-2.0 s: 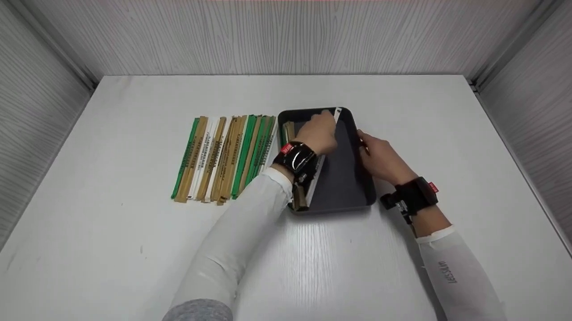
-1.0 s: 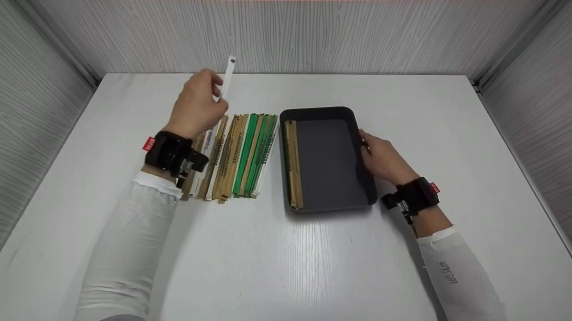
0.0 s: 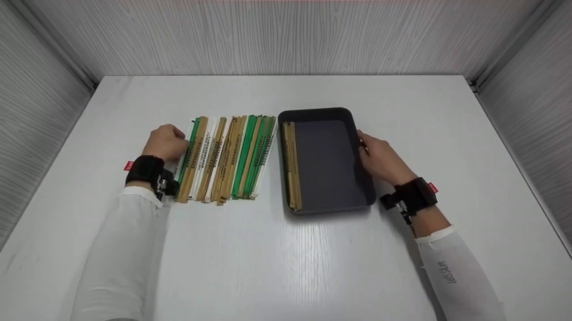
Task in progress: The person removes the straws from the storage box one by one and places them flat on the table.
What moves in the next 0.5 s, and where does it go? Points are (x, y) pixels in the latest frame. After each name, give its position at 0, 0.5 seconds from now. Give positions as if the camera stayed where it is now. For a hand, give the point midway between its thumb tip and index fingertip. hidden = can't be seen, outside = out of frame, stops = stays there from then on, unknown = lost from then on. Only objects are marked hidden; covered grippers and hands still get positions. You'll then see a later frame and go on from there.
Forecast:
left hand: (181, 136) (209, 114)

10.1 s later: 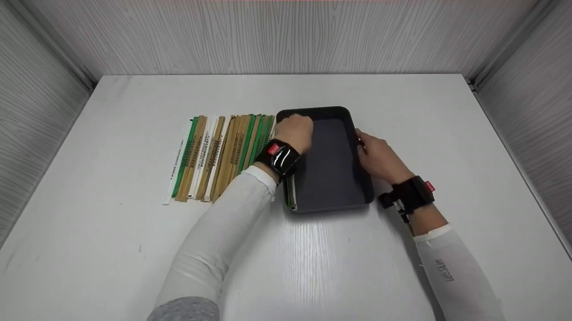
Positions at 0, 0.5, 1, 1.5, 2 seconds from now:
white paper-wrapped straw: (290, 169) (291, 168) (307, 170) (316, 159) (282, 125)
left hand: (299, 135) (301, 139) (313, 147) (319, 128) (283, 98)

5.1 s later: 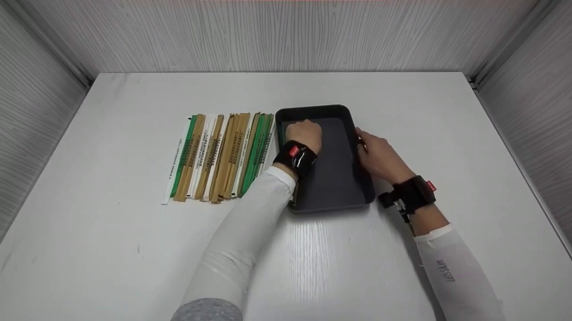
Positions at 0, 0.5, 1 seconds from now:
brown paper-wrapped straw: (299, 160) (308, 154) (276, 127)
left hand: (308, 137) (315, 121) (282, 100)

